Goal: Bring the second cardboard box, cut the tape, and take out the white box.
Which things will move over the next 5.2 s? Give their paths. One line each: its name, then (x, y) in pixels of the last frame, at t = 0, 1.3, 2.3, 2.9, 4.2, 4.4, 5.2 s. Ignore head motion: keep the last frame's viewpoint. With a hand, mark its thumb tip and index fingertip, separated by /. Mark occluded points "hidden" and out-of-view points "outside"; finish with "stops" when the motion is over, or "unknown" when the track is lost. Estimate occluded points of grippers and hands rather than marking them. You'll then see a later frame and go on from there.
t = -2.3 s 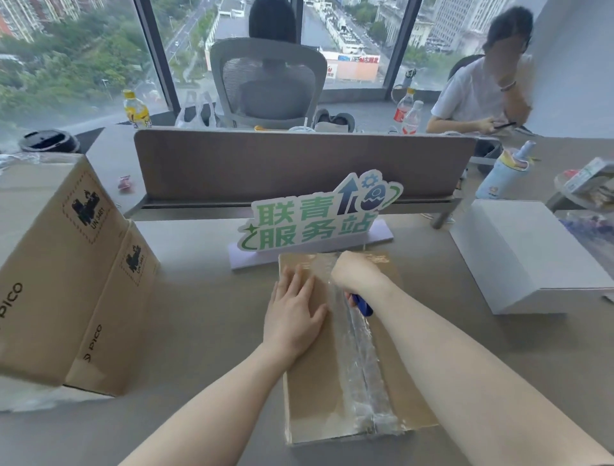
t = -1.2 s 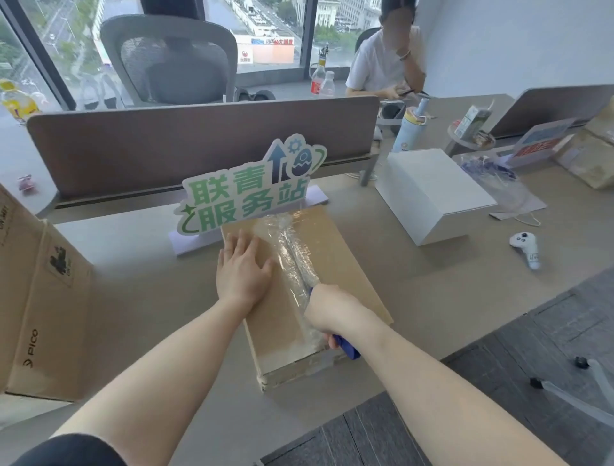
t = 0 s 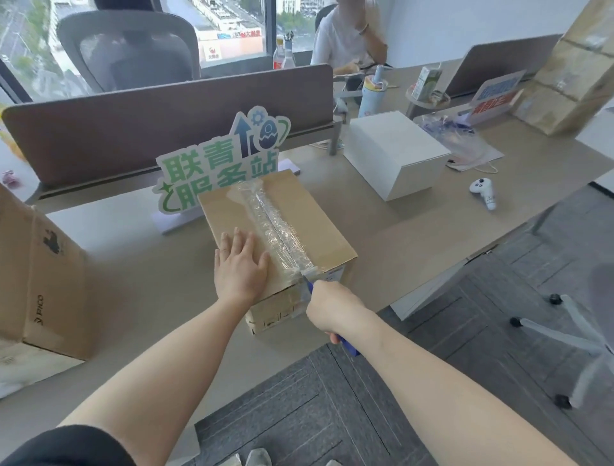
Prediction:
blue utility knife: (331, 319) (303, 334) (292, 360) (386, 241) hidden hidden (384, 245)
left hand: (263, 251)/(249, 232) (259, 253)/(265, 235) (258, 253)/(265, 235) (250, 210)/(252, 207) (234, 192)/(234, 183) (232, 189)/(234, 184) (216, 146)/(227, 160)
right hand: (329, 307)/(324, 315) (302, 308)/(297, 312) (280, 328)/(278, 334) (378, 224)/(380, 230) (264, 178)/(259, 172) (259, 180)/(256, 179) (268, 140)/(277, 156)

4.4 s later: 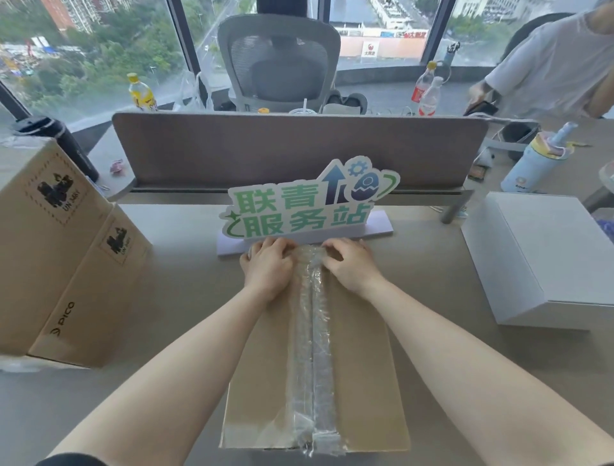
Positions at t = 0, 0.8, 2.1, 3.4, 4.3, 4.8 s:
brown cardboard box: (314, 346) (319, 347) (315, 358) (318, 361) (321, 426) (313, 390)
left hand: (288, 252)/(295, 244) (279, 209)/(291, 222) (263, 322)/(236, 275) (262, 259)/(268, 249) outside/(267, 453) outside/(235, 403)
right hand: (323, 253)/(322, 248) (343, 223)/(353, 238) (369, 322)/(386, 287) (350, 266)/(351, 250) (391, 456)/outside outside/(373, 407)

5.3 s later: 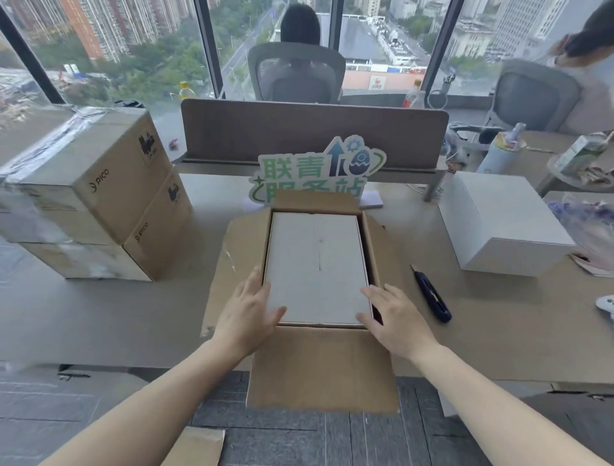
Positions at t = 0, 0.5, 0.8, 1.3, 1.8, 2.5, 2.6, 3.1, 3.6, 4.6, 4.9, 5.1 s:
white box: (316, 267) (319, 269) (316, 271) (316, 270) (319, 270) (323, 257) (323, 253) (384, 193) (517, 178) (521, 189) (532, 185) (532, 185)
left hand: (283, 303)/(268, 277) (276, 269)/(273, 266) (283, 258)/(282, 267) (284, 259)/(282, 266) (287, 254)/(277, 261) (281, 230)/(265, 244) (277, 222)/(267, 240) (337, 150)/(339, 146) (506, 139)/(502, 136) (508, 162)/(505, 157) (465, 188)/(464, 185) (389, 216)/(391, 211)
right hand: (357, 314)/(362, 286) (361, 270)/(368, 281) (360, 269)/(364, 278) (365, 265)/(359, 270) (366, 271)/(366, 272) (361, 248)/(383, 262) (364, 241)/(387, 254) (449, 175)/(458, 188) (602, 152)/(605, 161) (589, 159)/(585, 156) (511, 182)/(503, 179) (450, 221)/(440, 218)

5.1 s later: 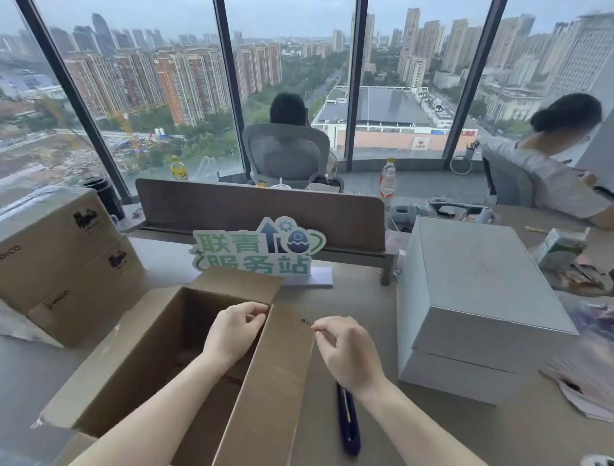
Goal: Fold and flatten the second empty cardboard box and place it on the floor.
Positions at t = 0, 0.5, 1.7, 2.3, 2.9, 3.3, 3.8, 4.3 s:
brown cardboard box: (192, 375) (192, 375) (174, 383) (164, 387) (162, 368) (138, 366) (151, 363) (143, 370)
left hand: (262, 317)/(268, 310) (124, 387)/(133, 345) (105, 416)/(117, 369) (56, 463)/outside (62, 412)/(93, 367) (58, 340)/(94, 297) (38, 390)/(102, 352) (82, 308)/(91, 328)
right hand: (319, 334)/(311, 328) (226, 408)/(246, 382) (208, 440)/(241, 399) outside (193, 446)/(216, 411) (176, 360)/(210, 326) (167, 403)/(201, 385) (199, 347)/(216, 348)

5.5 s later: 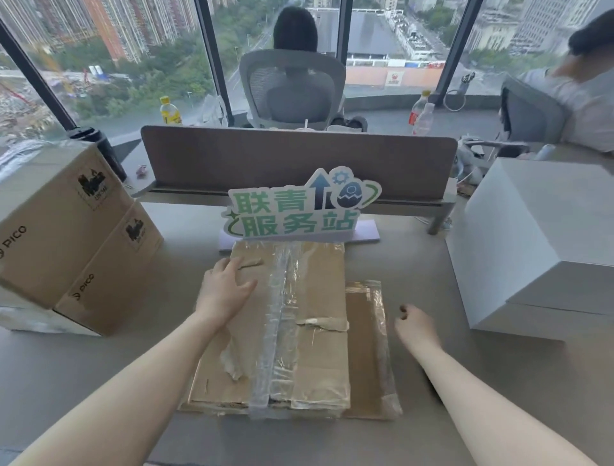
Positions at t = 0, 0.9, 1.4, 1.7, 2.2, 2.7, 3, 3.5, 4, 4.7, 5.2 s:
blue utility knife: (420, 354) (343, 243) (305, 236) (305, 236) (319, 239) (338, 242) (326, 234) (314, 277) (313, 294) (307, 368) (300, 435)
left hand: (253, 278)/(238, 256) (266, 253)/(254, 242) (268, 255)/(255, 240) (270, 255)/(255, 240) (271, 255)/(256, 244) (270, 254)/(255, 246) (268, 251)/(254, 239) (267, 305)/(261, 275) (259, 311)/(259, 279) stops
right hand: (401, 321)/(401, 311) (335, 246)/(331, 238) (297, 234)/(284, 230) (298, 230)/(285, 228) (313, 229)/(299, 227) (335, 231)/(319, 231) (317, 234)/(313, 224) (307, 263)/(301, 258) (290, 277)/(285, 271) (273, 348)/(273, 341) (272, 434)/(264, 419)

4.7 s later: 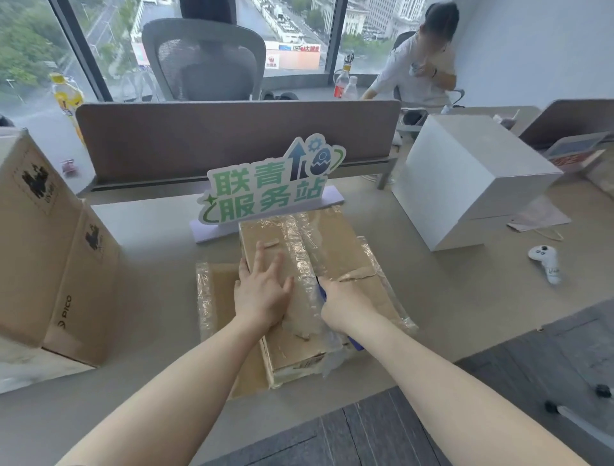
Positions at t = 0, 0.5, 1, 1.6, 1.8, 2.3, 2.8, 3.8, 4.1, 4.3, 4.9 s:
blue utility knife: (338, 315) (376, 378) (385, 411) (354, 425) (341, 420) (328, 433) (312, 430) (444, 320) (435, 290) (433, 286) (440, 263)
left hand: (292, 274)/(281, 252) (292, 274)/(281, 251) (291, 276)/(280, 254) (314, 306)/(314, 274) (315, 304)/(314, 277) (315, 303)/(316, 279) (313, 300)/(315, 280) (320, 260)/(313, 242) (318, 253)/(292, 230) (314, 253)/(290, 231) (298, 234)/(281, 219)
right hand: (329, 296)/(322, 293) (363, 357)/(349, 352) (378, 388)/(351, 339) (352, 386)/(354, 354) (341, 387)/(355, 350) (327, 395)/(350, 358) (315, 394)/(342, 363) (430, 306)/(437, 310) (424, 282)/(426, 285) (419, 276)/(422, 284) (369, 230)/(361, 222)

